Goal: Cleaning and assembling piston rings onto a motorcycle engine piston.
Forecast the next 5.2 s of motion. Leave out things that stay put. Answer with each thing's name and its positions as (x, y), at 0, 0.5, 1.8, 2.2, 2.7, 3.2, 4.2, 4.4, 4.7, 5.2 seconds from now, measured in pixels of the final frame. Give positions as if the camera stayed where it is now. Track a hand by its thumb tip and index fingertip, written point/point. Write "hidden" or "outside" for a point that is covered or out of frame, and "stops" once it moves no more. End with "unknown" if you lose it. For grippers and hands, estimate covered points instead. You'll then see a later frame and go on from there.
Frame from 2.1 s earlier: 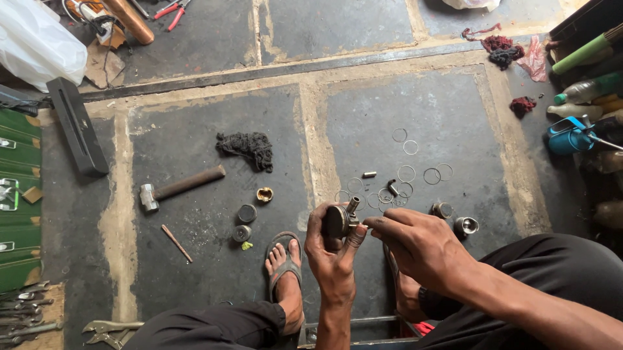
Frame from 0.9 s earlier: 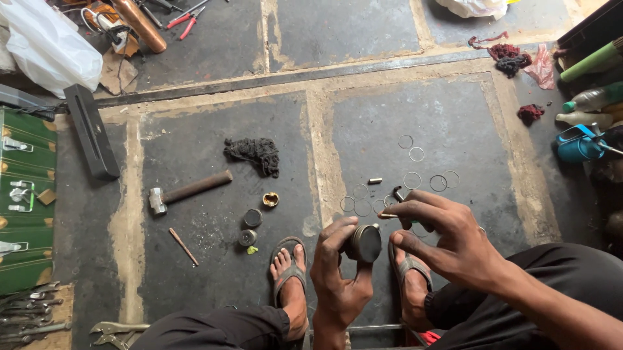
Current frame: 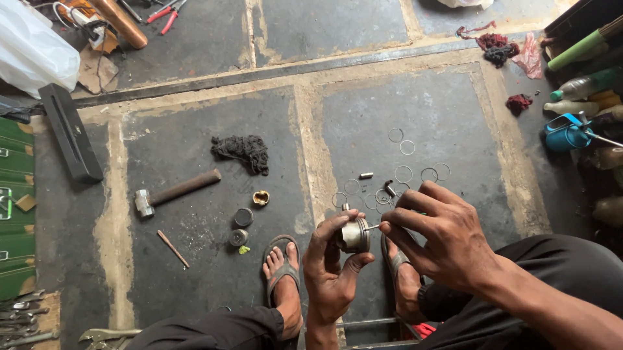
dirty piston with protruding pin and brown interior: (354, 235) (356, 238) (354, 233) (345, 225) (348, 230) (348, 230) (342, 213) stops
left hand: (375, 256)/(348, 219) (377, 261)/(354, 224) (355, 246)/(356, 219) (352, 235)/(344, 209) (352, 240)/(351, 216) (350, 240)/(352, 215) (349, 225)/(353, 206) (354, 221)/(356, 203) (344, 208)/(343, 197) (340, 209)/(338, 200)
right hand: (385, 230)/(390, 221) (383, 234)/(388, 226) (377, 233)/(388, 225) (364, 234)/(365, 219) (388, 239)/(369, 220) (390, 239)/(366, 218) (383, 217)/(367, 197) (371, 224)/(366, 197) (360, 220)/(362, 199) (358, 223)/(356, 199)

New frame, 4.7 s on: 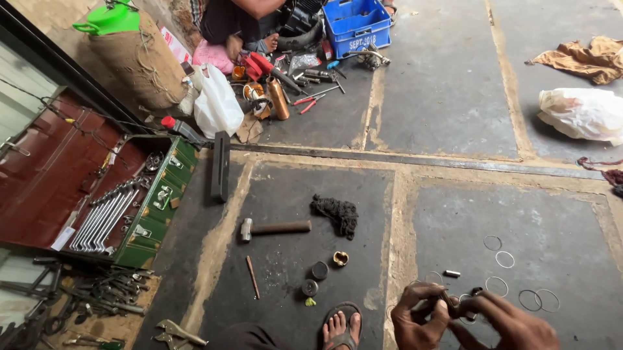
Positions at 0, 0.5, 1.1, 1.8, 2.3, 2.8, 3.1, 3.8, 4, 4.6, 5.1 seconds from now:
dirty piston with protruding pin and brown interior: (441, 302) (440, 305) (439, 298) (437, 295) (441, 300) (471, 325) (469, 326) (463, 323) (464, 323) (456, 318) (461, 323)
small green-handled screwdriver: hidden hidden (470, 342) (480, 311) (493, 330) (520, 323) (528, 344) (521, 323) (520, 324) (522, 319) (527, 327)
left hand: (444, 305)/(445, 294) (439, 305)/(439, 294) (427, 298)/(418, 284) (417, 288)/(424, 282) (422, 296)/(425, 285) (462, 329)/(454, 306) (447, 324)/(457, 307) (458, 335)/(447, 301) (462, 335)/(450, 298) (465, 339)/(449, 305) (471, 347)/(451, 311)
right hand: (456, 330)/(461, 307) (453, 331)/(456, 304) (468, 335)/(457, 298) (470, 304)/(476, 293) (483, 318)/(484, 296) (505, 308)/(510, 294) (506, 315)/(512, 310) (486, 322)/(477, 325) (486, 325)/(483, 326) (503, 320)/(507, 304) (498, 321)/(492, 319)

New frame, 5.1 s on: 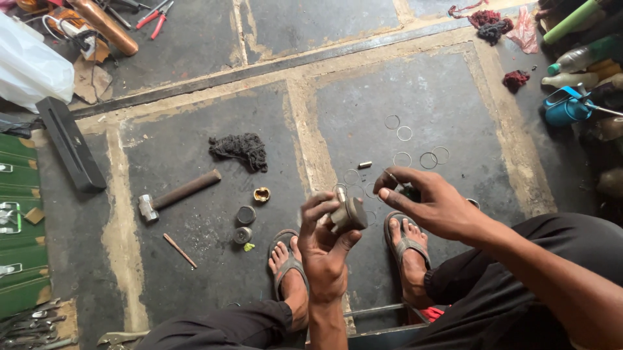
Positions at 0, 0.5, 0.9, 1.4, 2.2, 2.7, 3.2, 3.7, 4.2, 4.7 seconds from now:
dirty piston with protruding pin and brown interior: (349, 214) (348, 213) (358, 212) (364, 223) (344, 221) (354, 211) (344, 213) (339, 219) stops
small green-handled screwdriver: (405, 189) (389, 191) (387, 191) (378, 205) (363, 229) (368, 222) hidden hidden hidden hidden
left hand: (361, 232)/(337, 207) (330, 216)/(352, 196) (361, 226)/(353, 203) (387, 232)/(349, 212) (361, 226)/(340, 207) (368, 226)/(345, 195) (363, 211)/(341, 192) (362, 213)/(338, 195) stops
right hand: (381, 195)/(377, 193) (379, 195)/(369, 199) (375, 201)/(372, 207) (382, 190)/(368, 204) (371, 238)/(375, 232) (377, 227)/(377, 222) (382, 219)/(379, 204) (373, 219)/(371, 206) stops

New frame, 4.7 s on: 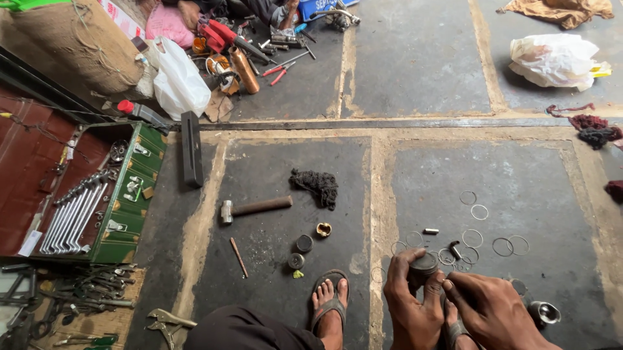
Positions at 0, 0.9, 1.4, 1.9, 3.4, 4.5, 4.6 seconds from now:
dirty piston with protruding pin and brown interior: (422, 267) (433, 271) (435, 271) (422, 274) (333, 276) stops
small green-handled screwdriver: hidden hidden (460, 294) (478, 278) outside (610, 271) (581, 265)
piston with dark crown and tan sides: (517, 288) (517, 288) (517, 288) (517, 288) (517, 288) (534, 274) (525, 266)
left hand: (441, 268)/(423, 251) (429, 275)/(428, 258) (429, 279)/(431, 257) (402, 270)/(413, 259) (475, 315)/(479, 297) (519, 291)/(525, 257) (508, 290)/(515, 249)
right hand: (449, 289)/(447, 277) (451, 291)/(453, 282) (442, 292)/(446, 279) (468, 279)/(470, 267) outside (573, 262)/(569, 257) (548, 263)/(543, 255)

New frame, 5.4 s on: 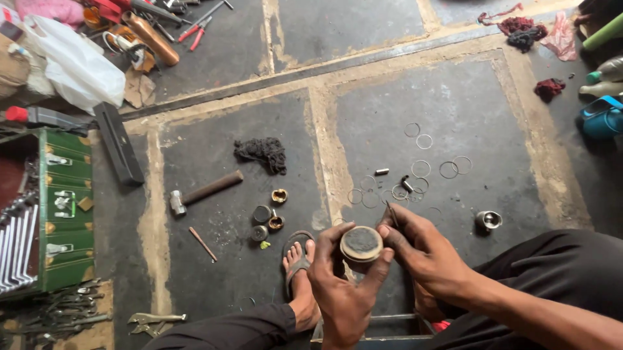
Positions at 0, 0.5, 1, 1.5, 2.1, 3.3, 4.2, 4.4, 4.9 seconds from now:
small green-handled screwdriver: (393, 218) (427, 204) outside outside (577, 213) (447, 190) (481, 199) (488, 201) (497, 202)
piston with dark crown and tan sides: (361, 246) (373, 244) (466, 245) (469, 237) stops
shiny silver piston with pin: (489, 221) (489, 221) (489, 221) (487, 213) (486, 203) (417, 197) (413, 207) (401, 208) (388, 230)
left hand: (392, 255)/(358, 226) (369, 240)/(377, 227) (464, 258)/(455, 235) (494, 265)/(506, 251) (506, 225)/(501, 188) (409, 192)/(421, 186) (422, 220)/(416, 187) (410, 224)/(408, 195) (397, 231)/(377, 218)
right hand: (380, 231)/(384, 237) (414, 211)/(412, 209) outside outside (555, 201)/(553, 211) (442, 197)/(451, 206) (441, 201)/(439, 217) (466, 193)/(461, 206) (475, 197)/(475, 203)

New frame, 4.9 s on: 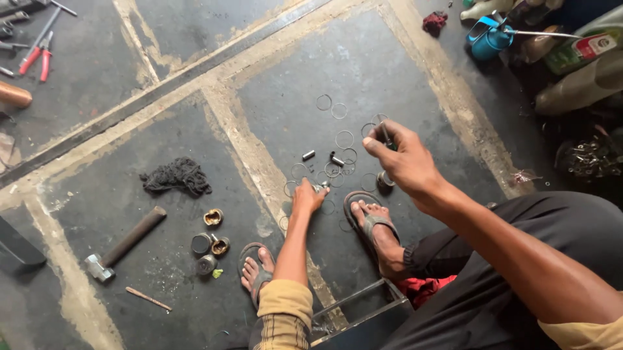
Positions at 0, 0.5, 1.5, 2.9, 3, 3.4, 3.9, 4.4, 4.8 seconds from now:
small green-handled screwdriver: (387, 138) (372, 143) (335, 154) (322, 161) (322, 165) (329, 160) (325, 223) (310, 219) (317, 214)
shiny silver piston with pin: (320, 190) (318, 160) (281, 193) (282, 157) (283, 159) (294, 164) (272, 210) (266, 213) (285, 207)
left hand: (328, 189)/(306, 182) (339, 182)/(321, 137) (313, 183)/(292, 160) (266, 142)/(300, 126) (268, 142)/(296, 124) (295, 136)/(305, 112) (315, 194)/(302, 171) (256, 190)/(286, 192) (265, 193)/(289, 183)
right hand: (366, 140)/(369, 146) (353, 134)/(348, 153) (316, 151)/(318, 173) (327, 166)/(335, 162) (325, 169)/(332, 161) (329, 171)/(333, 169) (324, 207)/(320, 194) (312, 217)/(314, 207) (313, 214)/(318, 206)

